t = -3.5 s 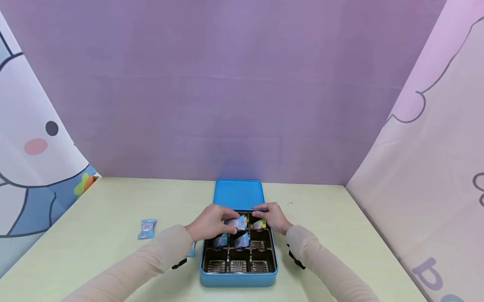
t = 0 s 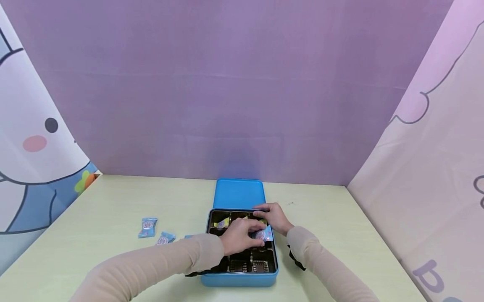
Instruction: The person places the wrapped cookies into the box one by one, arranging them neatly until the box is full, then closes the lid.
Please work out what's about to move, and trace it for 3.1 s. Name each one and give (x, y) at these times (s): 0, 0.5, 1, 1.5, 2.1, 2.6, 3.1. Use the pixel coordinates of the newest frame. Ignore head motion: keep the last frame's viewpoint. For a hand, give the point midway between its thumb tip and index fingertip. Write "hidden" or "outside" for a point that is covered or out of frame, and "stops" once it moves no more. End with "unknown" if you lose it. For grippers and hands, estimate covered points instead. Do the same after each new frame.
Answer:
left hand: (265, 235) (264, 235) (263, 235) (263, 235) (259, 235) (246, 233) (228, 229)

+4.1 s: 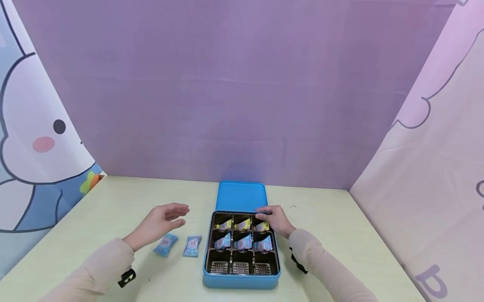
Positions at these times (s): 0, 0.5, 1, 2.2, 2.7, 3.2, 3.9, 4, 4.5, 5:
light blue wrapped cookie: hidden (152, 229) (152, 229) (152, 227) (151, 226) (152, 224) (152, 225) (152, 225) (152, 221) (158, 218)
left hand: (186, 215) (163, 212) (154, 218) (154, 223) (152, 219) (153, 224) (153, 226) (152, 226) (153, 223) (161, 219)

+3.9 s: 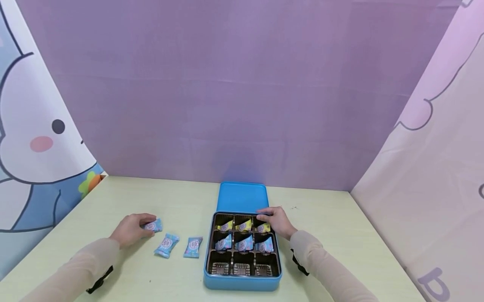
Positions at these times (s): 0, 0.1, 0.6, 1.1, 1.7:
light blue wrapped cookie: (153, 226) (153, 225) (153, 222) (159, 218) (177, 224)
left hand: (153, 226) (153, 226) (154, 223) (162, 219) (179, 225)

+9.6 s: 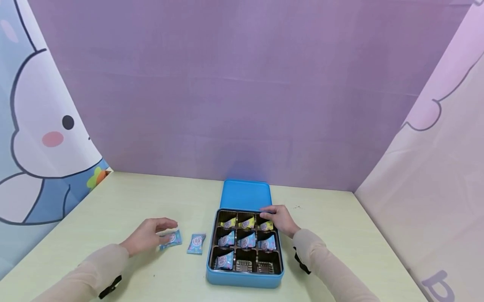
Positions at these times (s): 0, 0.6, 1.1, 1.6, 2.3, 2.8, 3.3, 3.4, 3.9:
light blue wrapped cookie: (172, 240) (172, 238) (173, 237) (172, 237) (176, 234) (181, 229) (190, 232) (192, 233) (201, 238)
left hand: (174, 233) (174, 239) (174, 239) (174, 237) (177, 235) (182, 231) (192, 234) (195, 235) (205, 238)

